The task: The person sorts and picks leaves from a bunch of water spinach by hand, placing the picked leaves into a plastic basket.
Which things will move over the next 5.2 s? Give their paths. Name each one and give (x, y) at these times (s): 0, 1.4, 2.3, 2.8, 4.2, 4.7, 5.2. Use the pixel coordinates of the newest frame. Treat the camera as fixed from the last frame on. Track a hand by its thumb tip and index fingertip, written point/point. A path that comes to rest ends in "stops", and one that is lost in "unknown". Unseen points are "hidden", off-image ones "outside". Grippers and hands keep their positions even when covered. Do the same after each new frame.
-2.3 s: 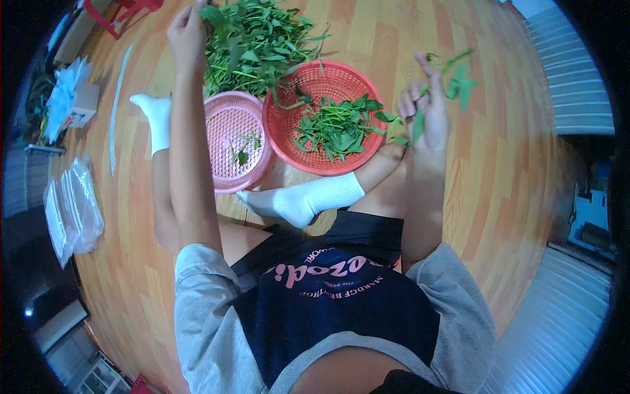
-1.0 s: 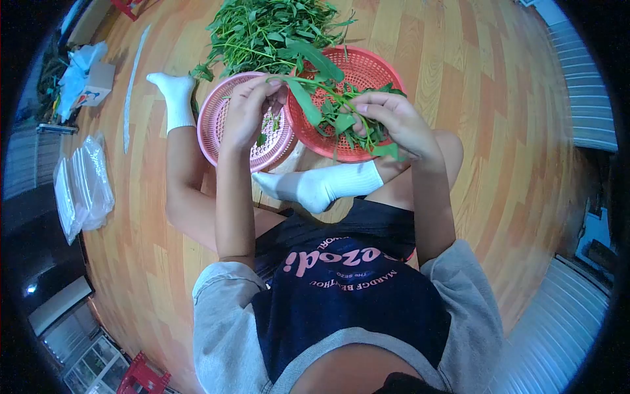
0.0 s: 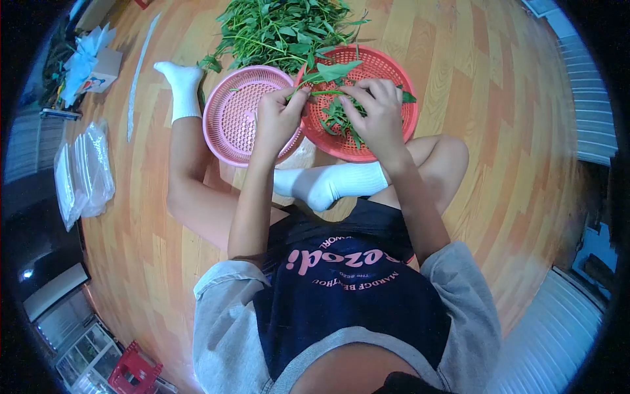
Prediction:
water spinach stem: (325, 92) (335, 103) (327, 129) hidden hidden hidden hidden
water spinach stem: (316, 76) (316, 76) (316, 76) (326, 76) (324, 107) (327, 119) (332, 119)
left hand: (305, 90)/(310, 102) (330, 104)/(320, 122) (320, 141)/(306, 144) (332, 66)/(328, 74) (324, 121)/(318, 123) (327, 127)/(314, 138) (327, 128)/(321, 127)
right hand: (346, 100)/(347, 91) (365, 107)/(375, 91) (347, 118)/(348, 113) (350, 107)/(351, 105) (352, 114)/(353, 102) (380, 93)/(381, 87) (346, 121)/(347, 111)

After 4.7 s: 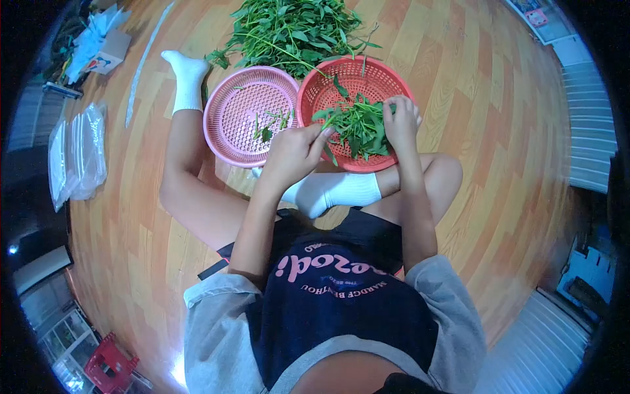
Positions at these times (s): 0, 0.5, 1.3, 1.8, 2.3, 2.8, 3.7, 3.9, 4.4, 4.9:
water spinach stem: (333, 126) (337, 127) (321, 144) (340, 118) hidden hidden hidden hidden hidden hidden
water spinach stem: hidden hidden (283, 53) (283, 53) (274, 48) (261, 39) (347, 117) (337, 129) (322, 130) (326, 124)
left hand: (331, 134)/(317, 144) (331, 136)/(324, 134) (324, 138)/(318, 139) (325, 122)/(328, 118) (280, 59)/(285, 50) (258, 14)/(273, 21) (346, 117)/(347, 121) (339, 128)/(342, 126) (321, 132)/(319, 136) (323, 127)/(317, 127)
right hand: (384, 107)/(385, 101) (350, 131)/(352, 121) (363, 119)/(364, 104) (358, 121)/(355, 116) (376, 124)/(377, 118) (395, 98)/(386, 90) (383, 106)/(377, 93) (373, 123)/(368, 112) (390, 112)/(390, 106) (344, 131)/(343, 118)

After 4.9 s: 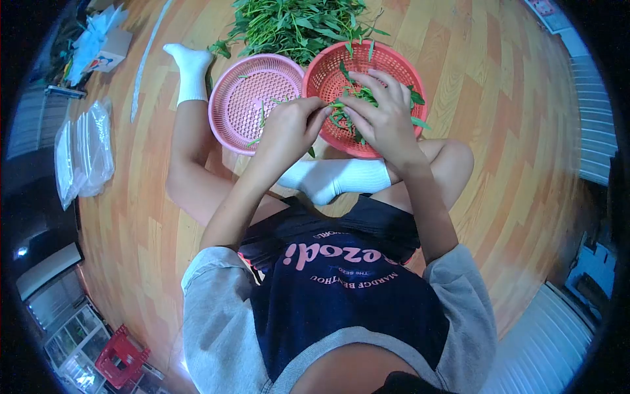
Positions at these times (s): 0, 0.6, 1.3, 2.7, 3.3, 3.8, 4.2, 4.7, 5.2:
water spinach stem: (330, 106) (338, 117) (330, 126) (336, 116) (343, 117) (338, 118) (320, 97) hidden hidden
left hand: (327, 111)/(322, 111) (341, 122)/(334, 122) (337, 123)/(330, 123) (338, 114)/(334, 113) (339, 125)/(344, 103) (340, 121)/(331, 123) (326, 105)/(320, 111) (270, 96)/(266, 89) (319, 25)/(310, 29)
right hand: (350, 115)/(349, 102) (352, 119)/(354, 111) (373, 95)/(372, 90) (352, 96)/(353, 97) (364, 114)/(360, 108) (349, 126)/(348, 119) (331, 107)/(333, 105) (372, 89)/(374, 80) (408, 102)/(398, 103)

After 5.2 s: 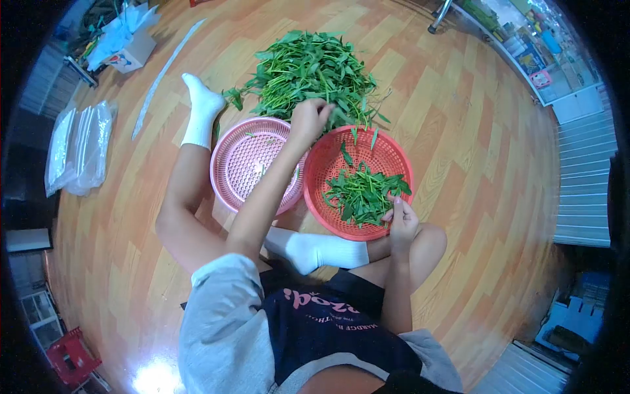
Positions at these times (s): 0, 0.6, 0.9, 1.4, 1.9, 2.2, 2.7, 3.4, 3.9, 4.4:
water spinach stem: (330, 110) (351, 175) (343, 197) (322, 185) (315, 184) (310, 191) (328, 187) (316, 182) (332, 195) (322, 216)
left hand: (335, 108)/(325, 109) (336, 227)/(336, 216) (335, 188)/(338, 174) (289, 162)/(298, 164) (293, 168)/(299, 172) (296, 185)/(302, 181) (320, 180)/(323, 180) (322, 184)/(324, 183) (319, 190)/(321, 186) (333, 214)/(327, 213)
right hand: (398, 197)/(388, 196) (351, 199)/(342, 198) (356, 227)/(347, 216) (359, 224)/(364, 213) (351, 217)/(349, 208) (363, 207)/(367, 204) (353, 205)/(352, 197) (369, 192)/(375, 177) (346, 209)/(346, 200) (353, 190)/(358, 191)

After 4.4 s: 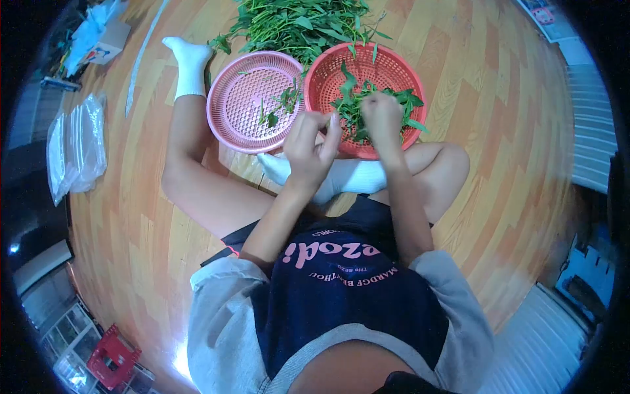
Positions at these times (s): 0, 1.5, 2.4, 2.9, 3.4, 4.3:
water spinach stem: hidden (353, 48) (344, 119) (321, 125) (338, 121) (342, 113)
left hand: (340, 117)/(332, 116) (356, 47)/(351, 61) (317, 137)/(318, 134) (317, 129)/(311, 132) (333, 126)/(331, 135) (331, 117)/(335, 116)
right hand: (360, 102)/(366, 103) (393, 113)/(388, 109) (397, 115)/(389, 104) (380, 99)/(378, 86) (347, 119)/(351, 114) (359, 120)/(360, 115)

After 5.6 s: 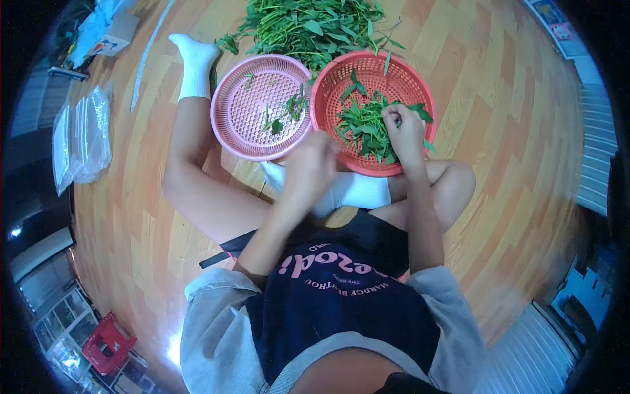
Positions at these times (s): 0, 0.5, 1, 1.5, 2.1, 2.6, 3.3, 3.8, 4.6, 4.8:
water spinach stem: hidden hidden (313, 68) (256, 35) (319, 63) (322, 98) (333, 89) (335, 102) (338, 103) hidden
left hand: (333, 146)/(329, 144) (305, 56)/(307, 51) (315, 73)/(310, 65) (228, 31)/(234, 21) (272, 75)/(282, 58) (273, 103)/(284, 87) (306, 96)/(317, 85) (315, 106)/(329, 92) (324, 103)/(321, 91) (297, 72)/(293, 68)
right hand: (382, 116)/(385, 114) (381, 133)/(385, 125) (365, 141)/(368, 133) (382, 139)/(379, 134) (394, 109)/(394, 89) (391, 124)/(375, 101) (373, 105)/(375, 86) (345, 114)/(354, 109) (346, 118)/(350, 98) (373, 127)/(382, 110)

